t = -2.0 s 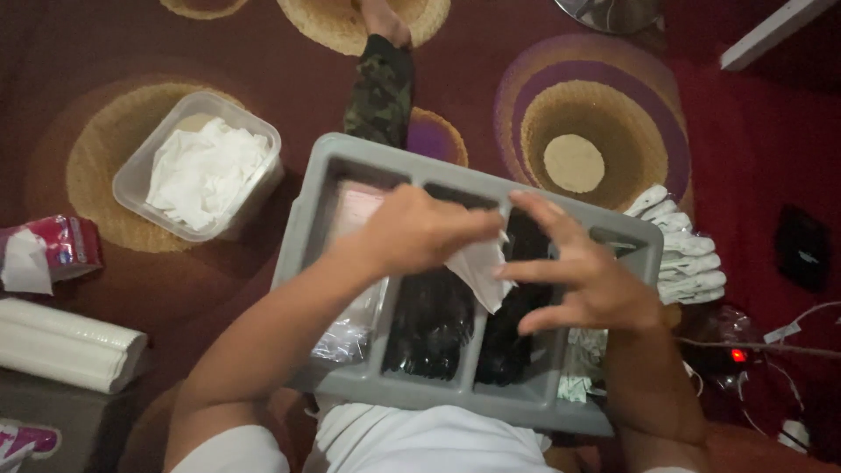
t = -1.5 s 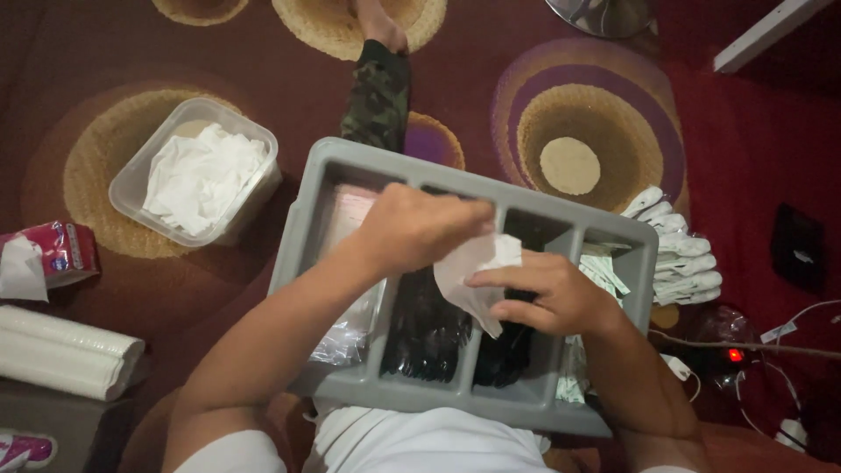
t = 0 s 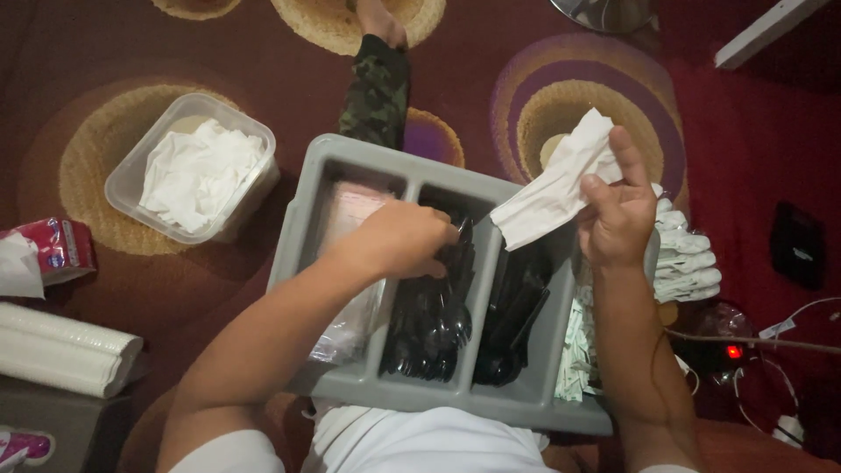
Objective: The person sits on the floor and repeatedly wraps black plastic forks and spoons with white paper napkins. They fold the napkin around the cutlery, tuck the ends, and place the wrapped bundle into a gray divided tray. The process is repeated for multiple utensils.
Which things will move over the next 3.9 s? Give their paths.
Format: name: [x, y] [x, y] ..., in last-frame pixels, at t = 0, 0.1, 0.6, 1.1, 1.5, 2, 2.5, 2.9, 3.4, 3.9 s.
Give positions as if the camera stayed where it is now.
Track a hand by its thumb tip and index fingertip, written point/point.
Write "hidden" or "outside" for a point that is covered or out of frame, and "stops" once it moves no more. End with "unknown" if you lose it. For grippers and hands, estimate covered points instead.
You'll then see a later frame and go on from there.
white paper napkin: [557, 187] [557, 187] [546, 196] [565, 181] [544, 182] [538, 182] [545, 183] [518, 209] [515, 203] [514, 199]
black plastic spork: hidden hidden hidden hidden [451, 236] [520, 168] [532, 205] [517, 240] [510, 231] [506, 226]
left hand: [436, 269]/[442, 247] [431, 268]/[435, 249] [428, 246]/[431, 250] [438, 252]/[447, 258] [441, 236]/[447, 235] [454, 183]/[455, 171] [501, 246]/[492, 215] [506, 240]/[512, 206] [503, 247]/[496, 213] [498, 244]/[494, 203]
right hand: [582, 179]/[622, 135] [581, 178]/[618, 134] [573, 185]/[598, 140] [591, 199]/[631, 134] [579, 198]/[598, 137] [581, 192]/[601, 138] [551, 192]/[604, 137] [513, 230]/[559, 163] [522, 217]/[556, 157] [515, 218]/[551, 160]

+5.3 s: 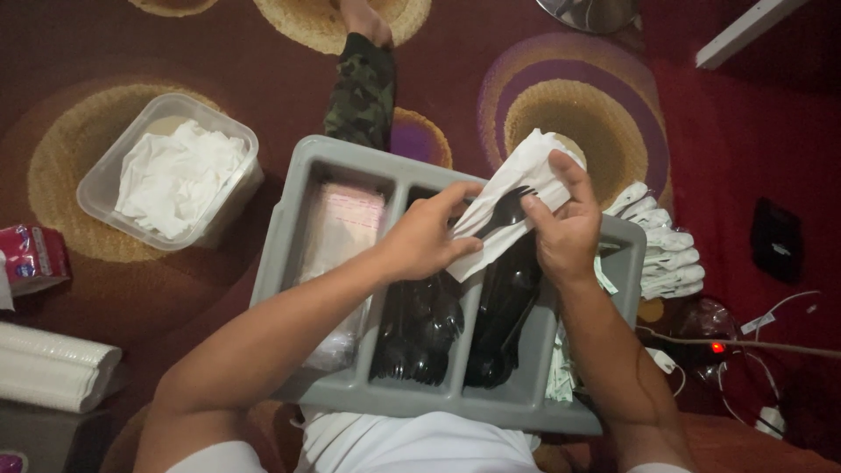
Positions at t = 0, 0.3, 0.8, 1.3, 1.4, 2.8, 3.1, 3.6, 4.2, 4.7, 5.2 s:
white paper napkin: [513, 200] [512, 201] [513, 201] [508, 204] [508, 203] [466, 214] [415, 207] [409, 193] stops
black plastic spork: [493, 223] [493, 224] [494, 222] [489, 224] [490, 223] [453, 228] [405, 221] [398, 205] [397, 208] stops
left hand: [481, 245]/[486, 189] [481, 242]/[483, 189] [475, 243]/[481, 192] [473, 244]/[477, 191] [474, 244]/[476, 190] [425, 259]/[438, 202] [387, 260]/[393, 201] [379, 227]/[386, 175] [381, 230]/[388, 180] [381, 230]/[377, 170] [387, 234]/[389, 215]
right hand: [518, 201]/[556, 157] [520, 200]/[559, 157] [530, 195]/[565, 156] [529, 196]/[551, 162] [528, 197]/[550, 164] [484, 200]/[487, 171] [430, 188]/[428, 159] [429, 178]/[425, 150] [429, 175]/[435, 141] [435, 172]/[449, 132] [432, 175]/[446, 135]

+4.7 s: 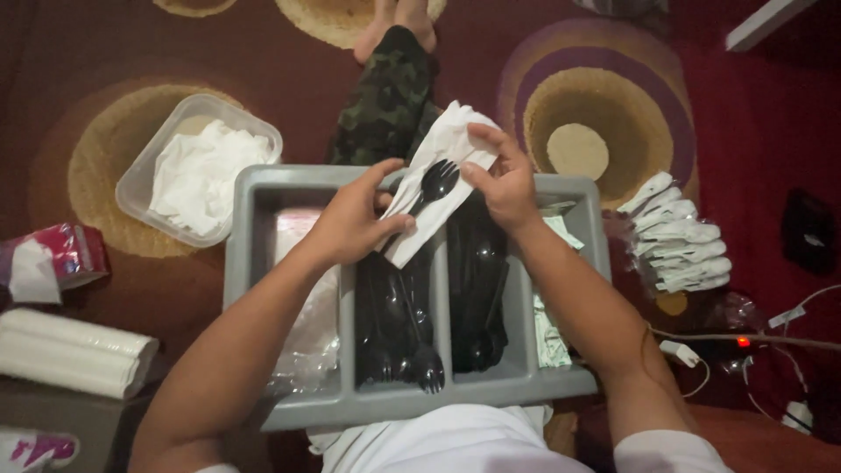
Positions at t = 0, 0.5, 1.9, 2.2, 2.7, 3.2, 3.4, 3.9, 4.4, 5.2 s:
white paper napkin: [435, 181] [433, 184] [432, 185] [432, 184] [435, 186] [432, 183] [429, 184] [411, 179] [418, 167] [435, 166]
black plastic spork: [420, 202] [419, 207] [419, 207] [419, 207] [420, 208] [417, 205] [416, 203] [399, 204] [409, 187] [422, 191]
left hand: [408, 224]/[402, 166] [413, 228]/[414, 209] [412, 226]/[412, 207] [416, 224]/[417, 204] [415, 228]/[408, 218] [409, 224]/[405, 216] [414, 222]/[407, 215] [405, 199]/[403, 190] [411, 193]/[406, 189] [422, 213]/[406, 171]
right hand: [459, 166]/[472, 125] [456, 169]/[469, 128] [455, 164]/[468, 125] [457, 164]/[467, 127] [459, 163]/[469, 127] [467, 165]/[473, 132] [460, 185]/[461, 157] [430, 218]/[435, 178] [468, 227]/[465, 141] [463, 226]/[430, 168]

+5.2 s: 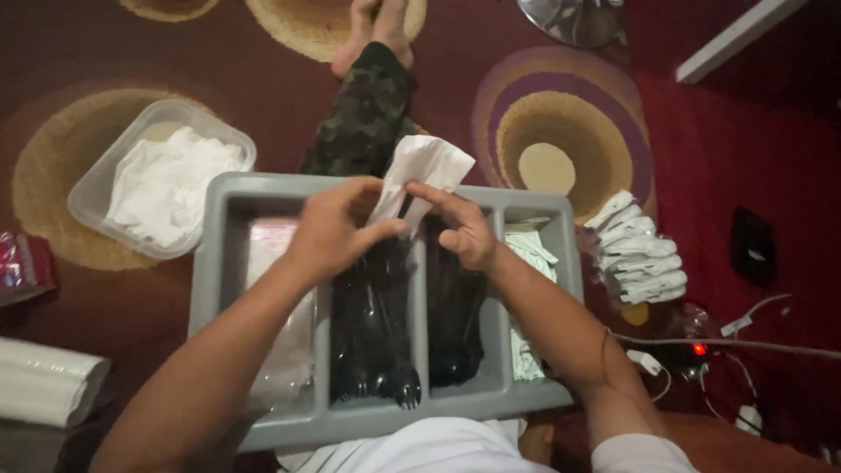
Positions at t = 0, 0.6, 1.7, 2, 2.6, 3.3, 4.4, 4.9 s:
white paper napkin: [418, 181] [392, 221] [397, 228] [393, 235] [404, 241] [399, 241] [396, 217] [410, 194]
black plastic spork: [405, 206] [389, 247] [396, 250] [395, 253] [407, 257] [403, 254] [394, 226] [404, 199]
left hand: [404, 228]/[389, 186] [371, 198]/[365, 191] [389, 210]/[368, 162] [384, 227]/[383, 213] [391, 222]/[389, 213] [395, 216]/[391, 202] [387, 204]/[381, 197] [392, 221]/[385, 211]
right hand: [445, 241]/[413, 184] [420, 257]/[383, 219] [421, 254]/[391, 237] [413, 253]/[388, 244] [416, 229]/[410, 195] [427, 220]/[402, 216] [422, 210]/[401, 192] [440, 189]/[421, 169]

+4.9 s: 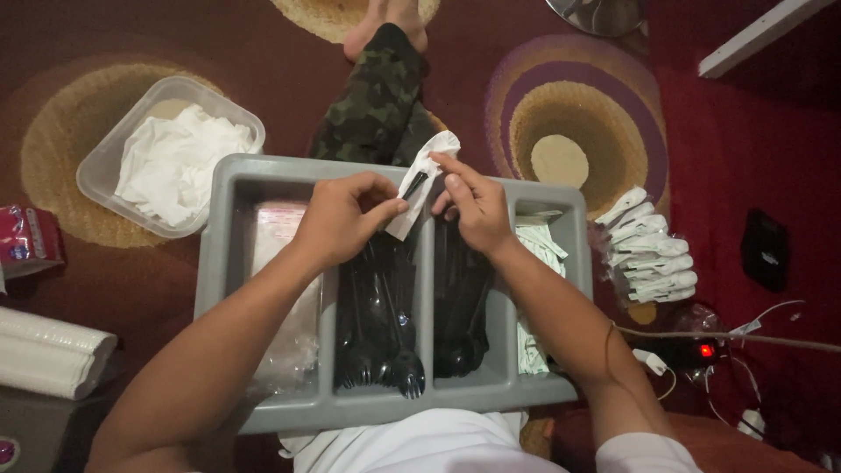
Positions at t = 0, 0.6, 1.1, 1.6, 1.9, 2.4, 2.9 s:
white paper napkin: [422, 181] [427, 176] [430, 173] [440, 169] [443, 163] stops
black plastic spork: [415, 185] [421, 179] [425, 175] [436, 175] [439, 173] stops
left hand: [402, 208]/[395, 197] [388, 199]/[394, 184] [392, 201]/[394, 199] [407, 221]/[407, 218] [416, 220]/[414, 222] [414, 217]/[408, 225] [417, 216]/[405, 216]
right hand: [452, 177]/[434, 156] [457, 173]/[443, 147] [454, 172]/[444, 144] [432, 191]/[451, 148] [427, 196]/[452, 147] [426, 196]/[453, 145] [426, 196]/[458, 142]

